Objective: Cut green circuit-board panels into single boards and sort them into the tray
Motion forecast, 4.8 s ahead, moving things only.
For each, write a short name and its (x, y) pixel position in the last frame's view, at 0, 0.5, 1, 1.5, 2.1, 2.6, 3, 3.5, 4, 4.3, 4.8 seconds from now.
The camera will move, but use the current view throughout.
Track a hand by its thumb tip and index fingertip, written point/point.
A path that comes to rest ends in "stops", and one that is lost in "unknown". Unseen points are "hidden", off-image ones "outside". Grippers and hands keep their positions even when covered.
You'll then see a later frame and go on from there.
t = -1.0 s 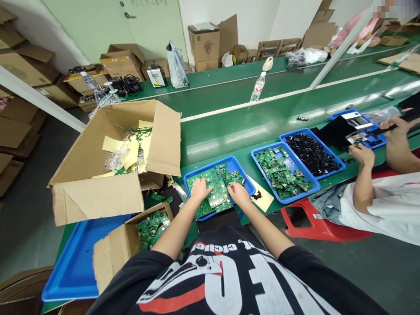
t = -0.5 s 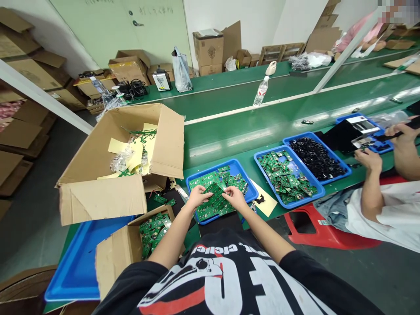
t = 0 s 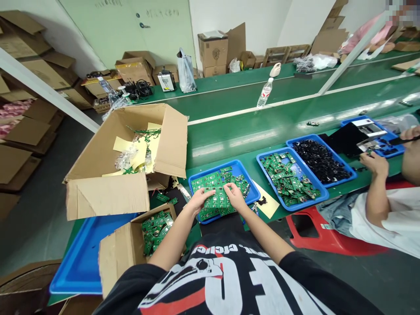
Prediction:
green circuit-board panel section: (217, 201) (218, 201) (221, 200) (222, 200) (223, 201) (225, 199) stops
left hand: (217, 193)/(213, 192) (224, 195)/(221, 188) (221, 190)/(218, 188) (224, 187)/(221, 185) (226, 189)/(222, 189) (221, 185)/(222, 190) stops
right hand: (225, 186)/(224, 188) (225, 185)/(227, 191) (231, 180)/(234, 183) (224, 182)/(225, 189) (226, 185)/(229, 189) (230, 181)/(232, 185) (224, 184)/(225, 190) stops

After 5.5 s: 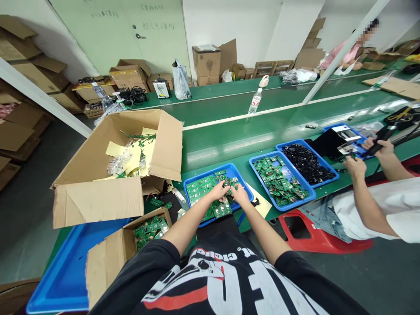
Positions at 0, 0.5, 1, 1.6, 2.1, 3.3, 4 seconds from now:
green circuit-board panel section: (217, 208) (216, 203) (215, 203) (215, 206) (217, 205) (212, 202) (208, 210)
left hand: (231, 186)/(228, 185) (217, 194)/(214, 186) (215, 192)/(213, 191) (216, 201)/(213, 196) (211, 208)/(207, 203) (211, 192)/(212, 189) (205, 203)/(205, 202)
right hand: (231, 187)/(232, 189) (228, 200)/(231, 202) (226, 193)/(224, 193) (221, 198)/(225, 194) (226, 193)/(227, 192) (218, 192)/(217, 187) (217, 198)/(214, 201)

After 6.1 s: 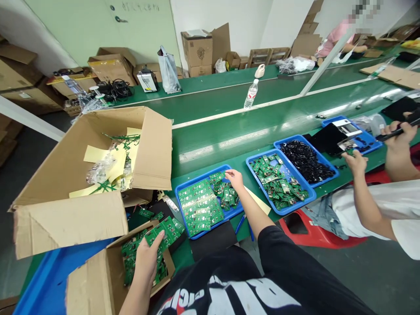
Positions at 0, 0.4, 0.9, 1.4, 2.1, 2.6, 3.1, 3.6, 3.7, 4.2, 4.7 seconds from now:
green circuit-board panel section: (162, 238) (169, 231) (206, 215) (211, 211) (211, 209) (214, 210) (218, 212) (218, 212) (217, 212) (219, 211) (224, 206)
right hand: (226, 174)/(225, 172) (229, 176)/(228, 173) (211, 200)/(209, 207) (214, 198)/(217, 202) (215, 196)/(218, 200) (216, 199)/(219, 201) (226, 190)/(231, 190) (215, 206)/(220, 212) (215, 205)/(221, 213) (217, 204)/(223, 208) (227, 198)/(229, 194)

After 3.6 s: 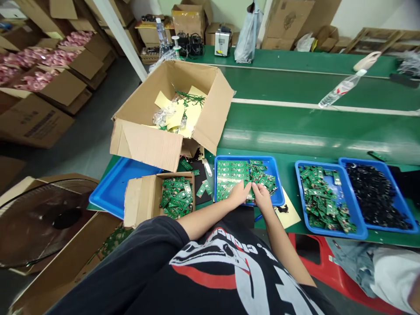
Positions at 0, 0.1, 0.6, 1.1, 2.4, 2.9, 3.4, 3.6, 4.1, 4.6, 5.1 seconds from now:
green circuit-board panel section: (225, 191) (225, 191) (225, 191) (225, 191) (230, 190) (231, 189) (236, 187) (238, 186) stops
left hand: (251, 183)/(250, 189) (250, 182)/(247, 187) (250, 183)/(247, 185) (255, 193)/(251, 189) (229, 198)/(226, 189) (240, 183)/(238, 183) (251, 187)/(248, 186) (252, 187)/(248, 186) (252, 184)/(245, 183) (249, 178)/(244, 183) (247, 179)/(243, 182)
right hand: (252, 183)/(252, 190) (252, 182)/(252, 191) (251, 182)/(253, 189) (262, 182)/(263, 180) (240, 191)/(242, 184) (247, 184)/(244, 190) (251, 182)/(248, 187) (251, 182)/(250, 186) (259, 176)/(258, 181) (249, 176)/(246, 180) (249, 177)/(245, 183)

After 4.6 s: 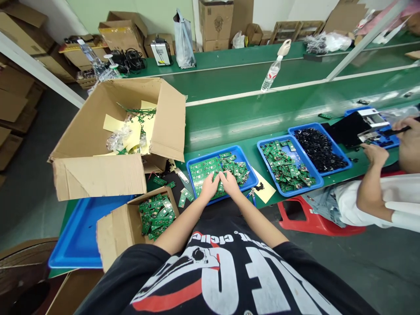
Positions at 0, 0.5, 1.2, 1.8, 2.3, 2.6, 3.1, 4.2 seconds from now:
blue-handled cutters: (251, 194) (251, 194) (251, 194) (251, 194) (251, 194) (254, 197) (255, 203) outside
green circuit-board panel section: (219, 183) (220, 183) (230, 171) hidden hidden hidden hidden hidden
full green circuit-board panel: (205, 173) (205, 173) (205, 173) (210, 180) (206, 186) (194, 194) (184, 221) outside
left hand: (220, 175)/(218, 181) (219, 176)/(218, 180) (230, 167)/(226, 168) (203, 190)/(198, 187) (195, 192)/(195, 191) (187, 202)/(185, 199) (179, 236)/(174, 234) outside
right hand: (220, 172)/(219, 177) (221, 174)/(220, 180) (235, 162)/(237, 164) (226, 191)/(229, 187) (227, 195)/(226, 193) (247, 201)/(257, 196) (247, 204)/(258, 196) outside

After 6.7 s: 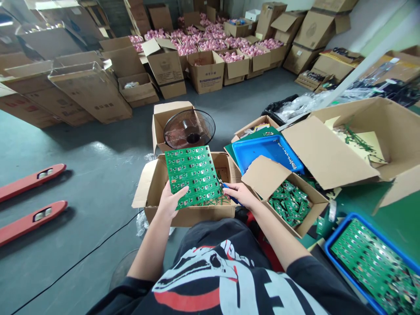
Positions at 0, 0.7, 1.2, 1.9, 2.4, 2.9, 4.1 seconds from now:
blue-handled cutters: (227, 188) (225, 187) (228, 194) (222, 183) (233, 181) (223, 193) (217, 194)
full green circuit-board panel: (193, 177) (192, 175) (192, 176) hidden hidden hidden (184, 175)
right hand: (223, 191)/(219, 191) (221, 191)/(217, 190) (225, 192)/(222, 198) (222, 191)/(220, 190) (227, 189)/(231, 189) (218, 193)/(215, 193) (213, 198)/(211, 195)

